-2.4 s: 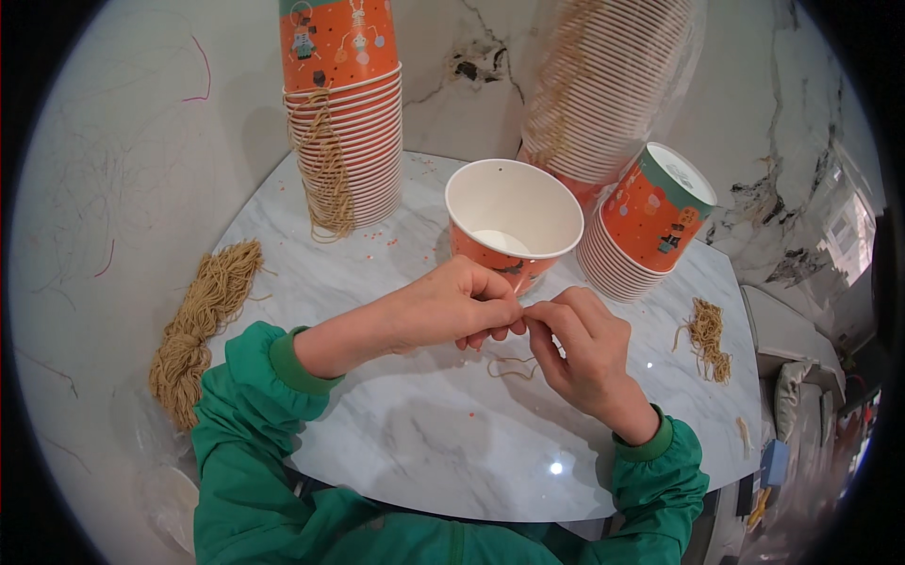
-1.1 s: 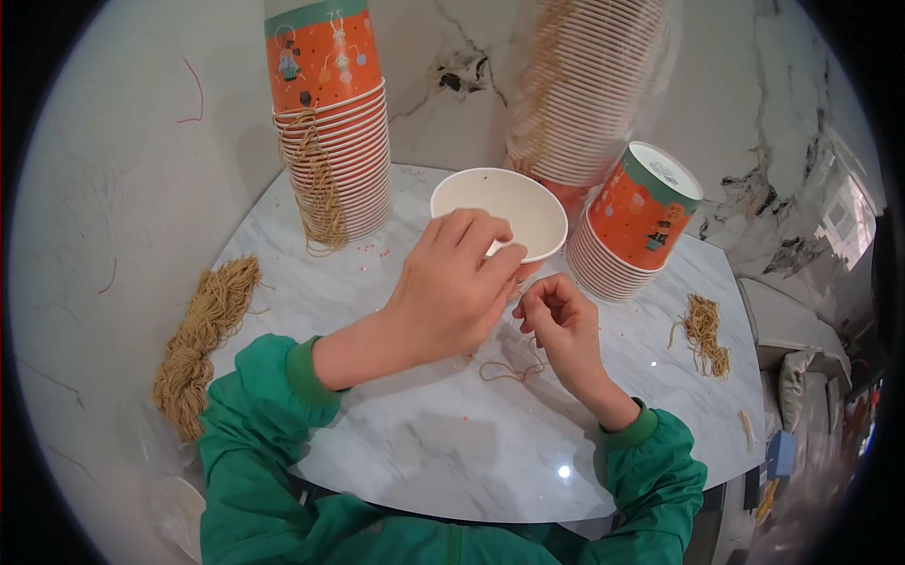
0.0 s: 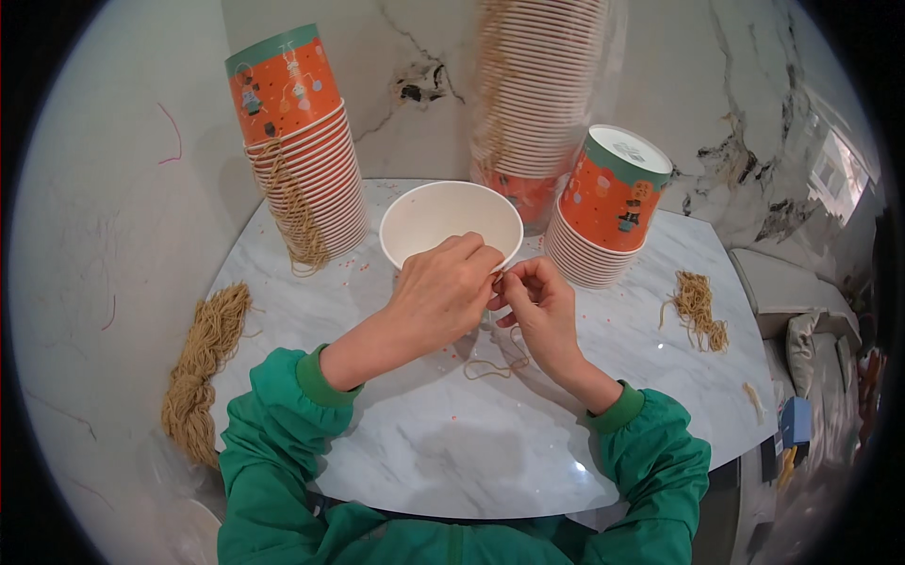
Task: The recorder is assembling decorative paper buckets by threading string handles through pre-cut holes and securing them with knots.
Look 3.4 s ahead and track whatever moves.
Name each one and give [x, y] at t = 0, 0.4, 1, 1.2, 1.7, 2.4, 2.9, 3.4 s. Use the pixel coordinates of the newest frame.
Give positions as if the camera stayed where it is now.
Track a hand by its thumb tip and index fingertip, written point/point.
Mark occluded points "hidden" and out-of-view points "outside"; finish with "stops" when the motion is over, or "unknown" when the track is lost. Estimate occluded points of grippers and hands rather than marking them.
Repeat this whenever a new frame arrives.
orange paper bucket: [450, 247] [452, 248] [444, 260] [437, 262] [434, 256] [428, 254] [460, 244] [472, 231]
piece of tan twine: [503, 369] [505, 368] [507, 368] [507, 367] [491, 331] [486, 324] [486, 318] [472, 297]
left hand: [487, 279]/[491, 270] [483, 265]/[485, 265] [481, 279]/[482, 284] [479, 273]/[478, 279] [445, 255]/[443, 250] [451, 322]/[451, 313] [430, 273]/[429, 249] [464, 298]/[459, 282]
right hand: [508, 276]/[508, 279] [505, 276]/[507, 281] [500, 279]/[502, 288] [499, 277]/[497, 283] [484, 300]/[472, 307] [476, 305]/[463, 303] [479, 301]/[470, 308] [471, 296]/[467, 303]

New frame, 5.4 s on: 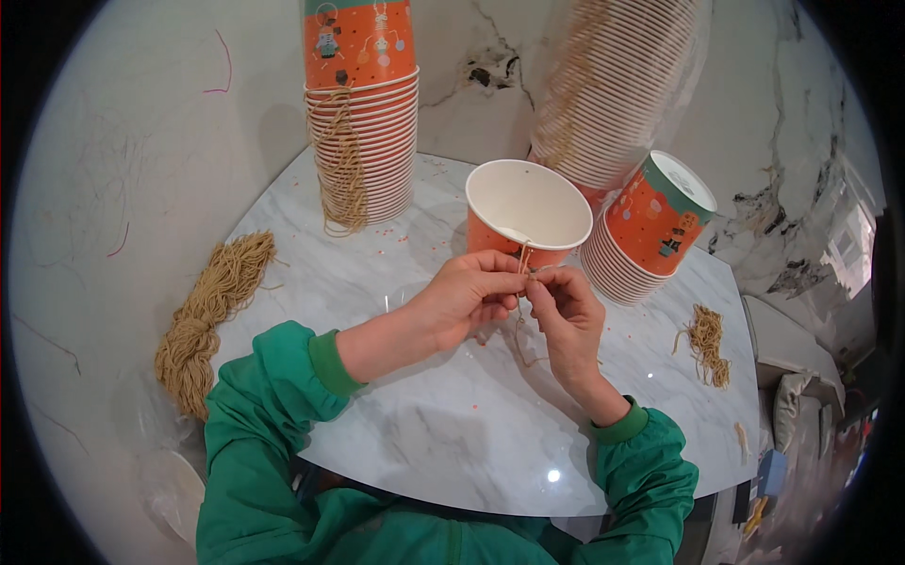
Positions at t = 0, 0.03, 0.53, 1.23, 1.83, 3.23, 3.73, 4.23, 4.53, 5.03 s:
piece of tan twine: [519, 302] [519, 302] [514, 313] [508, 318] [504, 318] [514, 317] [513, 310] [520, 313] [518, 315] [522, 295]
left hand: [521, 275]/[522, 274] [522, 276]/[522, 273] [523, 267]/[518, 271] [511, 266]/[502, 260] [501, 261]/[501, 256] [504, 273]/[502, 269] [506, 274]/[502, 274] [504, 270]/[509, 277] [509, 274]/[518, 281] [511, 288]/[513, 289]
right hand: [534, 288]/[535, 280] [533, 288]/[535, 281] [533, 280]/[534, 276] [527, 259]/[533, 251] [525, 260]/[528, 254] [526, 270]/[525, 268] [516, 289]/[523, 266] [525, 289]/[518, 274] [525, 289]/[518, 270] [536, 290]/[520, 287]

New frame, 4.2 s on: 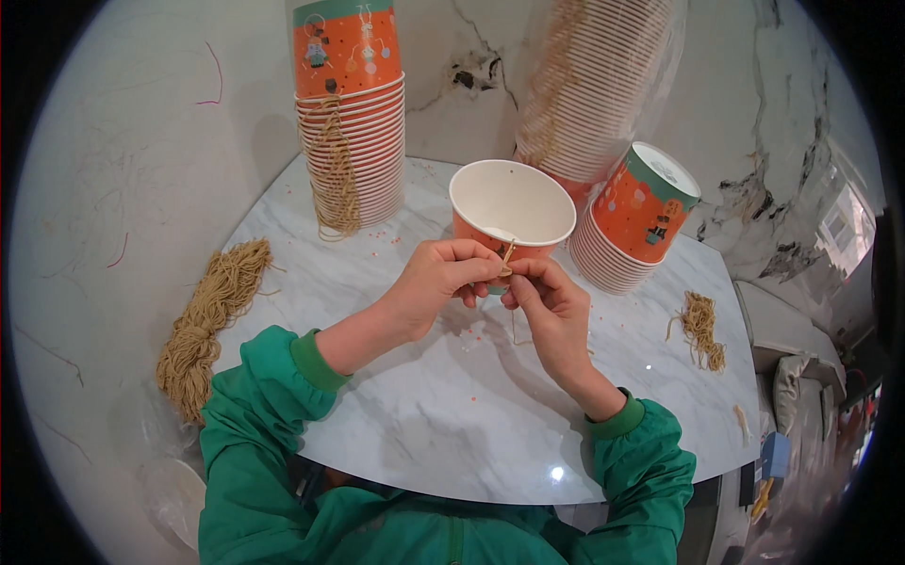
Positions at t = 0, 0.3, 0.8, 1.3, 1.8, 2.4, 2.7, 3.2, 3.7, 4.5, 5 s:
piece of tan twine: [512, 305] [510, 307] [512, 288] [517, 283] [510, 280] [509, 279] [511, 291] [513, 297] [516, 302] [506, 286] [509, 287]
left hand: [494, 264]/[499, 271] [498, 268]/[508, 274] [502, 281]/[503, 282] [510, 270]/[510, 270] [501, 257]/[499, 264] [498, 253]/[497, 261] [496, 254]/[496, 263] [498, 256]/[494, 262] [503, 271]/[508, 271] [498, 267]/[499, 275] [503, 278]/[506, 281]
right hand: [515, 282]/[508, 267] [515, 281]/[507, 264] [526, 282]/[511, 281] [514, 288]/[508, 283] [513, 288]/[508, 287] [516, 287]/[505, 281] [526, 273]/[512, 271] [515, 270]/[497, 285] [523, 275]/[499, 288] [512, 290]/[505, 297] [514, 290]/[506, 298]

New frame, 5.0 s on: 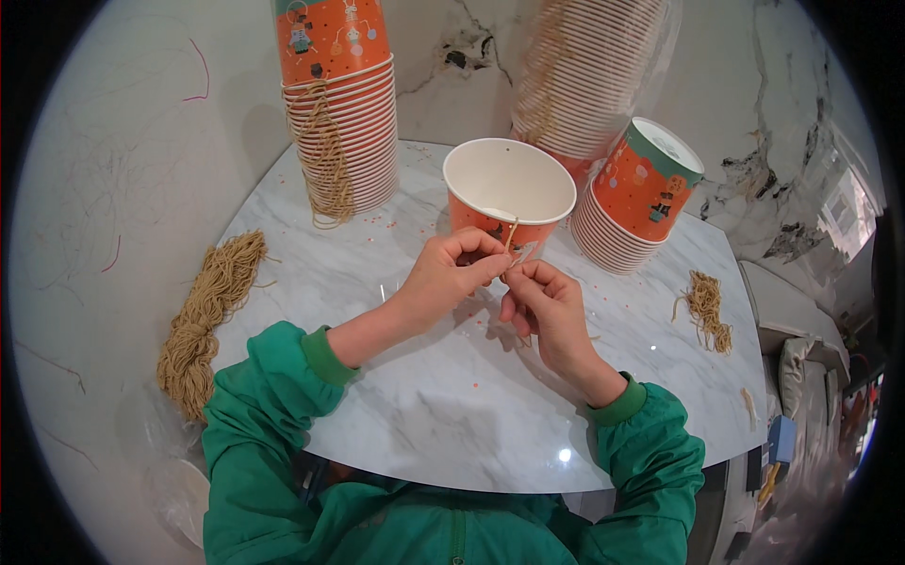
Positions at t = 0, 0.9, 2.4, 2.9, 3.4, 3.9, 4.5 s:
piece of tan twine: [509, 268] [506, 272] [510, 289] [506, 276] [505, 276] [503, 282] [516, 297]
right hand: [514, 272]/[507, 280] [508, 280]/[502, 288] [524, 272]/[498, 283] [513, 281]/[496, 290] [511, 285]/[496, 293] [508, 294]/[497, 299] [510, 318]/[498, 320]

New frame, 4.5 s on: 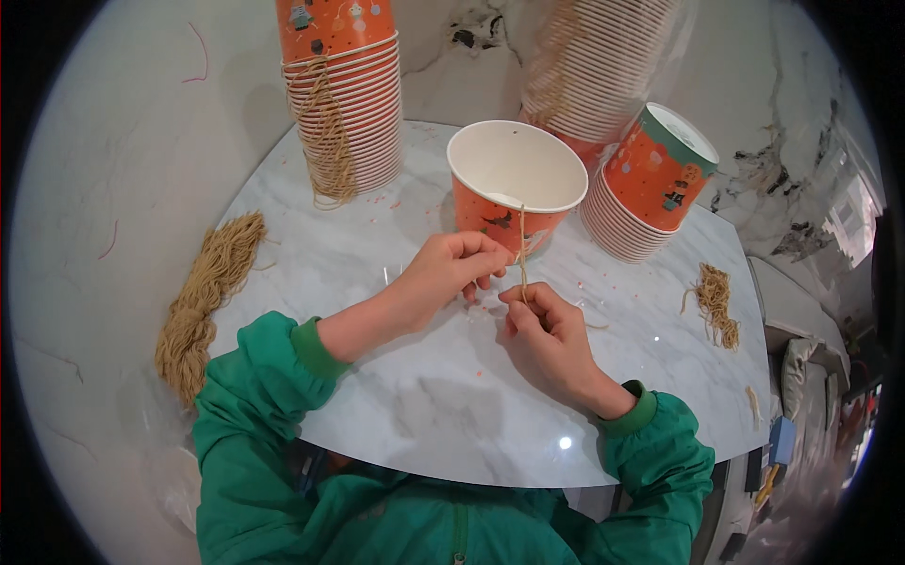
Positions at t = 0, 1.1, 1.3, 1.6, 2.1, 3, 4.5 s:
orange paper bucket: [513, 189] [513, 189] [513, 189] [530, 196] [549, 198] [553, 206] [526, 191]
piece of tan twine: [523, 282] [497, 302] [495, 303] [486, 314] [490, 314] [547, 253] [585, 201]
left hand: [503, 259]/[510, 264] [518, 243]/[507, 250] [522, 235]/[507, 242] [517, 225]/[505, 234] [507, 220]/[516, 228] [527, 229]/[533, 205] [497, 201]/[491, 184]
right hand: [516, 304]/[503, 307] [499, 337]/[488, 312] [502, 340]/[490, 314] [499, 353]/[487, 332] [490, 346]/[495, 339] [558, 277]/[551, 260] [601, 232]/[588, 224]

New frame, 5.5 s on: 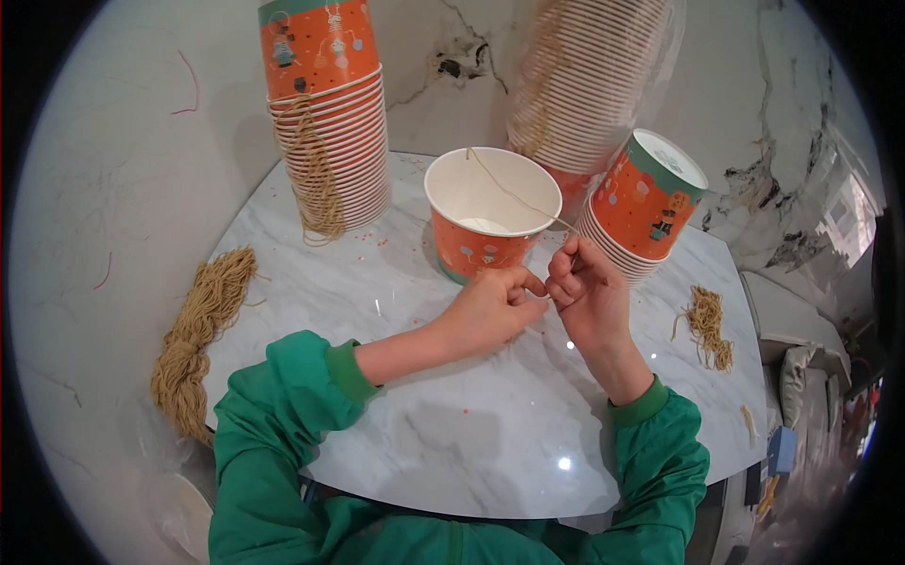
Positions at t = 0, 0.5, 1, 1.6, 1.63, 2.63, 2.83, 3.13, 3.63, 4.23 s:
piece of tan twine: [557, 220] [560, 217] [563, 213] [572, 212] [572, 213] [579, 216] [558, 218] stops
left hand: [543, 308]/[540, 295] [541, 310]/[541, 276] [534, 291]/[526, 298] [494, 297]/[497, 276] [493, 298]/[500, 270] [501, 270]/[492, 273] [498, 271]/[490, 278] [502, 276]/[494, 279] [501, 278]/[495, 280] [496, 269]/[490, 270]
right hand: [587, 241]/[573, 248] [588, 242]/[575, 249] [592, 238]/[580, 243] [598, 235]/[583, 239] [597, 235]/[582, 239] [599, 235]/[586, 235] [566, 247]/[558, 248] [525, 289]/[520, 258] [519, 290]/[522, 265] [527, 283]/[531, 277]

